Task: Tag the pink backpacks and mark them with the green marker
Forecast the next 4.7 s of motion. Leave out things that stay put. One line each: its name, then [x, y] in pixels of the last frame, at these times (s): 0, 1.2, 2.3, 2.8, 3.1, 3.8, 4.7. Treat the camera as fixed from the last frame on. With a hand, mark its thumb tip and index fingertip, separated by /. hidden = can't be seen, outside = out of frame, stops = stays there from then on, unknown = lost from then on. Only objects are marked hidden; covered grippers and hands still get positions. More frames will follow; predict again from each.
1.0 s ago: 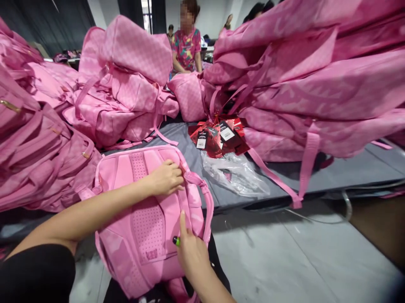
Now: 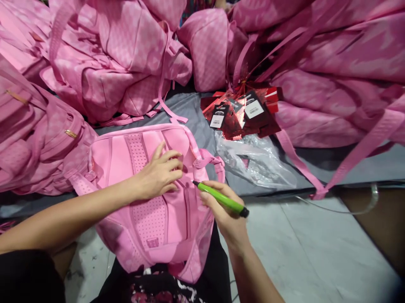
pink backpack: [152, 202] [144, 193] [172, 278] [174, 252] [180, 248] [182, 229] [173, 218]
green marker: [220, 199] [209, 197] [237, 271] [185, 264] [194, 239] [197, 202] [178, 190]
left hand: [181, 186]/[177, 179] [178, 183]/[175, 185] [185, 225]/[161, 214] [163, 178]/[181, 144] [166, 190]/[191, 145] [157, 170]/[179, 143] [152, 165]/[169, 138]
right hand: [205, 191]/[205, 186] [191, 188]/[192, 190] [198, 243]/[195, 214] [176, 230]/[167, 226] [178, 227]/[174, 211] [184, 201]/[178, 189] [171, 188]/[167, 178]

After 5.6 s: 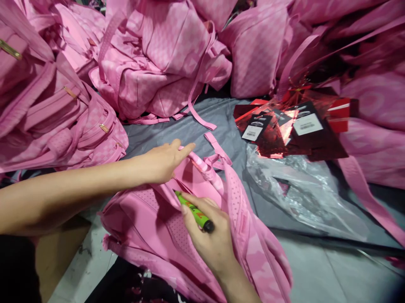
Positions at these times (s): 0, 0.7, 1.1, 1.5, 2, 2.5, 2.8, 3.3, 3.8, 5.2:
pink backpack: [190, 236] [202, 246] [190, 235] [194, 231] [189, 228] [187, 224] [185, 223] [182, 226] [179, 224] [180, 241]
green marker: [195, 212] [212, 227] [221, 222] [230, 221] [218, 202] [215, 206] [211, 204] [207, 205] [215, 206] [356, 215]
left hand: [169, 171]/[193, 145] [177, 175]/[210, 152] [198, 178]/[232, 164] [195, 177]/[224, 155] [196, 179]/[225, 155] [199, 174]/[225, 153] [201, 176]/[225, 153] [199, 177]/[222, 154] [194, 172]/[222, 155] [191, 176]/[219, 155]
right hand: [185, 208]/[180, 196] [202, 219]/[199, 209] [213, 217]/[209, 206] [220, 216]/[214, 204] [210, 198]/[203, 196] [203, 201]/[200, 195] [203, 200]/[198, 195] [200, 200]/[195, 196] [215, 204]/[211, 206] [323, 200]/[328, 207]

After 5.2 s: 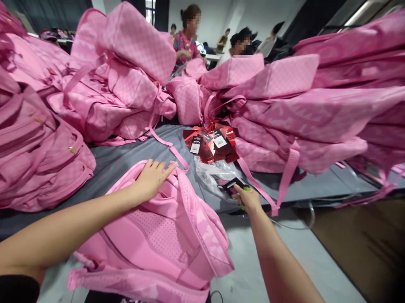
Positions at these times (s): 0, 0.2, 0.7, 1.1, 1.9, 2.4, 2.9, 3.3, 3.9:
pink backpack: [155, 236] [156, 235] [154, 236] [153, 231] [153, 231] [153, 231] [153, 231] [153, 231] [147, 230]
green marker: [247, 189] [250, 191] [194, 186] [192, 195] [206, 216] [250, 209] [233, 179] [198, 205] [154, 196]
black and pink tag card: [233, 187] [236, 188] [176, 188] [174, 188] [176, 206] [174, 201] [168, 203] [175, 204] hidden
black and pink tag card: hidden hidden hidden hidden [188, 207] [232, 191] [227, 178] [220, 183] [220, 183]
left hand: [159, 183]/[175, 163] [161, 184]/[176, 162] [156, 183]/[168, 159] [165, 186]/[165, 181] [169, 204]/[172, 204] [174, 201]/[173, 206] [167, 203]/[157, 211] [164, 210]/[163, 202] [126, 200]/[121, 187]
right hand: [234, 185]/[237, 189] [235, 187]/[239, 190] [179, 186]/[182, 190] [179, 188]/[180, 194] [184, 207]/[187, 219] [229, 190]/[239, 199] [225, 177]/[229, 176] [180, 201]/[180, 205] [156, 198]/[152, 200]

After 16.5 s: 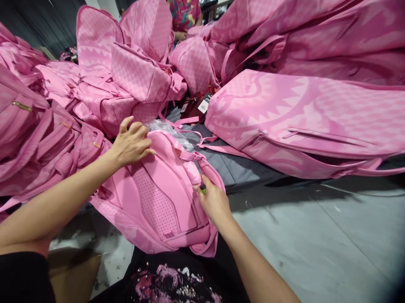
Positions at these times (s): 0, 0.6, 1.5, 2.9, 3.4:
pink backpack: [158, 194] [150, 188] [146, 183] [159, 192] [143, 200]
green marker: [202, 189] [209, 188] [198, 184] [205, 178] hidden
left hand: [159, 153]/[149, 145] [178, 187]/[175, 182] [175, 183]/[174, 180] [174, 179]/[168, 170] [185, 197]/[177, 185]
right hand: [197, 186]/[200, 176] [221, 174]/[201, 177] [182, 178]/[186, 181] [190, 176]/[191, 179] unknown

